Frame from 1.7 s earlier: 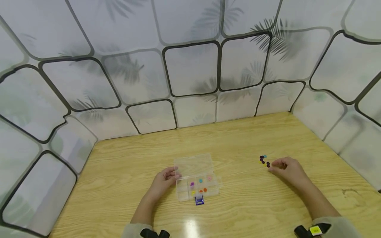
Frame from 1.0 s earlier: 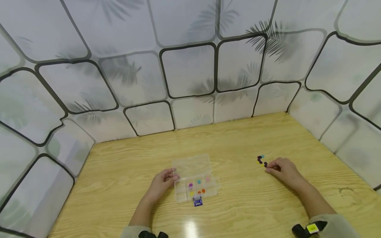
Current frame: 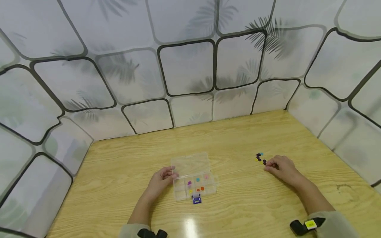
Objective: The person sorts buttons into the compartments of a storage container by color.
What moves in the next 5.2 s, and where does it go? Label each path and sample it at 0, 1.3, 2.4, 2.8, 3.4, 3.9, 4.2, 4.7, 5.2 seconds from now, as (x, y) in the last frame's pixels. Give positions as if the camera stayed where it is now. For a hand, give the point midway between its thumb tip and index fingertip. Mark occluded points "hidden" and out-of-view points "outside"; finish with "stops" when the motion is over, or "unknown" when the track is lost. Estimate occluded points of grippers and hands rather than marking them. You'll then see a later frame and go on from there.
right hand: (265, 168) (244, 172) (207, 174) (208, 173) (222, 166) (237, 165) (251, 162) (261, 161) (257, 166)

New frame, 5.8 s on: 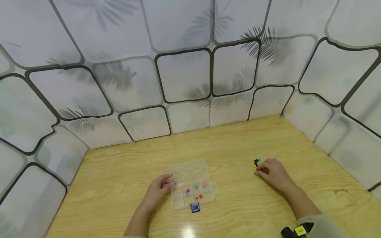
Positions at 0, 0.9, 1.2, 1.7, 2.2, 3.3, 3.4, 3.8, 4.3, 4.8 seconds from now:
right hand: (256, 172) (256, 172) (256, 171) (251, 172) (235, 173) (198, 188) (194, 190) (187, 195) (194, 189) (204, 180)

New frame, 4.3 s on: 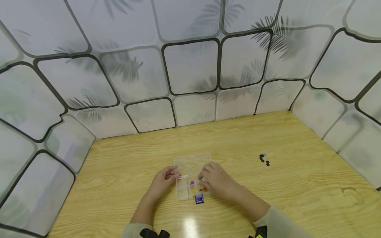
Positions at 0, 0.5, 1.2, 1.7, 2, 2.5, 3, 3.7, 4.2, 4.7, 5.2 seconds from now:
right hand: (198, 182) (209, 174) (225, 163) (247, 156) (257, 155) (259, 160) (257, 169) (248, 173) (244, 174) (227, 170) (229, 170)

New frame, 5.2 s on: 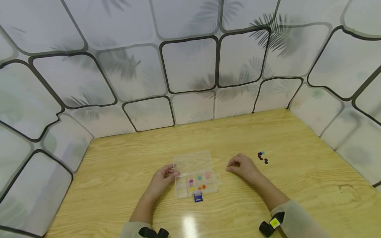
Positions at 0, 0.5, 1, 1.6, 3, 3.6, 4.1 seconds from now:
right hand: (228, 168) (227, 169) (227, 169) (225, 168) (190, 185) (203, 169) (223, 159)

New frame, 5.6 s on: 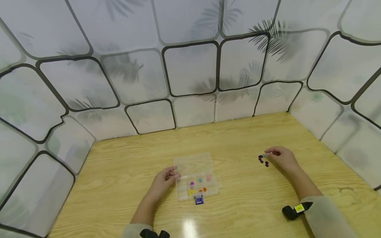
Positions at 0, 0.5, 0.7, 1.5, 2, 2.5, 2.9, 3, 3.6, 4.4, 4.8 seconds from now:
right hand: (265, 152) (262, 155) (264, 155) (263, 155) (262, 156) (264, 156) (262, 155) (259, 155) (242, 158) (202, 173) (198, 177)

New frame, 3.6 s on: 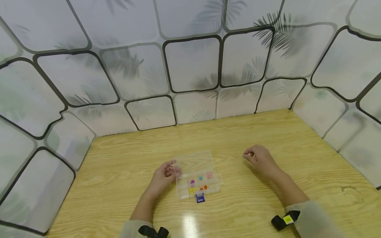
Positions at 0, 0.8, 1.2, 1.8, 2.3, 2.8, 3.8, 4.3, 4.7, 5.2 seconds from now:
right hand: (243, 156) (203, 170) (199, 174) (199, 176) (202, 173) (213, 167) (246, 160) (263, 156) (268, 160) (267, 162)

